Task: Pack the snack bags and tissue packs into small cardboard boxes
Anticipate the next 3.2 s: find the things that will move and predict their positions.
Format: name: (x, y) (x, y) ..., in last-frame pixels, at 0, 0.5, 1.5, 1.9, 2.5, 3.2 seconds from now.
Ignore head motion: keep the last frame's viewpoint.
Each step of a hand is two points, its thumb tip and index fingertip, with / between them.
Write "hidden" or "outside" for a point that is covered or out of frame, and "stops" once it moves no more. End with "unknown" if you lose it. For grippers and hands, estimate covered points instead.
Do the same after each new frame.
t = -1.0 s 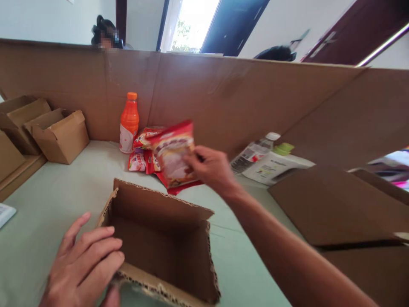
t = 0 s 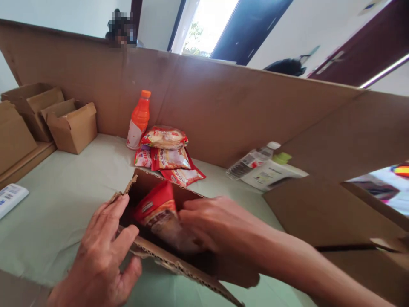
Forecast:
small cardboard box: (179, 235) (173, 232) (168, 230) (160, 229) (169, 219) (282, 195)
left hand: (125, 242)/(138, 233) (118, 236)/(129, 225) (132, 228)/(134, 211) (128, 225)/(139, 211) (160, 214)/(164, 199) (166, 235)/(170, 226)
right hand: (188, 221)/(194, 235) (238, 236)/(229, 233) (222, 222)/(208, 200) (191, 276)/(187, 219) (213, 263)/(201, 214) (303, 203)/(324, 199)

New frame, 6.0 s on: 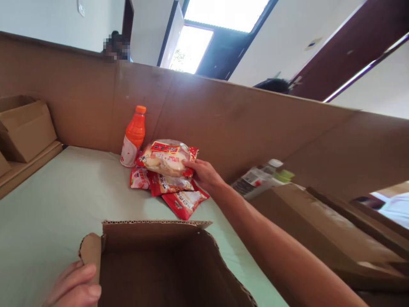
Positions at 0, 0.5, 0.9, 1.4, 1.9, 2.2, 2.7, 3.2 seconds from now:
small cardboard box: hidden hidden outside (174, 304) outside (185, 306) (186, 298) (173, 279)
clear and red rice cracker bag: (166, 159) (198, 225) (199, 226) hidden (145, 278) (148, 292) (190, 300) (190, 300)
right hand: (182, 160)/(187, 167) (230, 233)/(223, 224) (204, 227)/(208, 219) outside (193, 299)/outside outside/(169, 298) outside outside/(245, 267)

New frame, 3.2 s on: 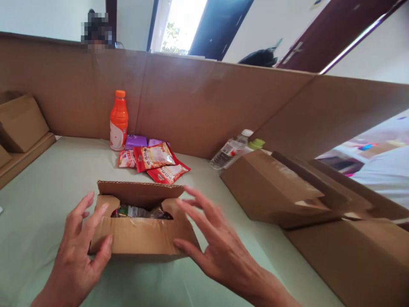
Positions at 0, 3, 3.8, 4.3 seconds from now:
small cardboard box: (144, 222) (293, 222) stops
small cardboard box: hidden (75, 184) (136, 212) (135, 210)
left hand: (103, 231)/(105, 205) (51, 216)/(60, 216) (97, 232)/(87, 201) (103, 238)/(90, 200)
right hand: (177, 230)/(176, 195) (161, 247)/(157, 229) (168, 166)/(161, 157) (151, 151)/(153, 149)

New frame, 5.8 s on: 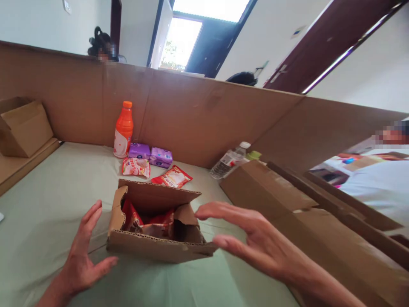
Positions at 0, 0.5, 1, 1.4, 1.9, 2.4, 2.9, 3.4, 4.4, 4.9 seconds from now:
small cardboard box: (158, 223) (163, 228) (156, 217) (172, 220) (246, 195) (241, 185) stops
small cardboard box: (24, 127) (24, 127) (24, 127) (24, 127) (24, 127) (24, 127) (24, 127) (40, 134) (138, 215) (143, 218)
left hand: (114, 250)/(102, 210) (123, 223)/(116, 195) (122, 219)/(135, 207) (134, 214)/(145, 201) (153, 241)/(159, 231) (150, 251)/(156, 239) (61, 152)/(61, 137) (27, 126)/(25, 126) (81, 235)/(98, 224) (76, 238)/(93, 231)
right hand: (206, 229)/(195, 216) (186, 226)/(182, 195) (181, 267)/(166, 211) (195, 257)/(175, 213) (251, 203)/(260, 198) (235, 189)/(242, 189) (137, 222)/(135, 210) unknown

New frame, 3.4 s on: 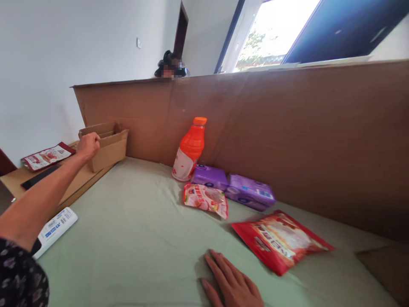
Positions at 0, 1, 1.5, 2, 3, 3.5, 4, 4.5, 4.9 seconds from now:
small cardboard box: (107, 147) outside outside outside hidden hidden outside outside outside
red snack bag: (281, 240) (281, 240) (288, 241) (260, 251) (201, 271) stops
small pink snack bag: (206, 200) (206, 200) (206, 200) (206, 200) (206, 200) (206, 211) (208, 241) outside outside
left hand: (101, 141)/(99, 141) (146, 301)/(170, 299) (137, 294)/(159, 297) (145, 306)/outside unknown

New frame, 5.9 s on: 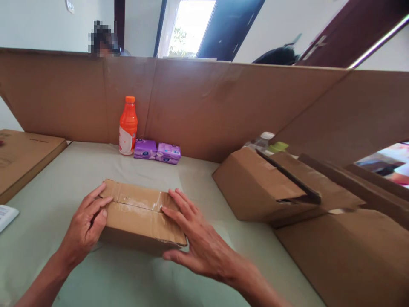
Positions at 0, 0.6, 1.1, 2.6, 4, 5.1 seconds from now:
small cardboard box: (142, 217) (264, 287) (339, 268) (354, 283) (354, 283) (328, 259)
left hand: (103, 210)/(112, 200) (199, 245)/(201, 215) (175, 278)/(189, 264) outside outside/(215, 300) (321, 273)/(348, 287)
right hand: (162, 255)/(161, 211) outside/(312, 291) (358, 296)/outside outside/(192, 290) outside (323, 252)/(322, 259)

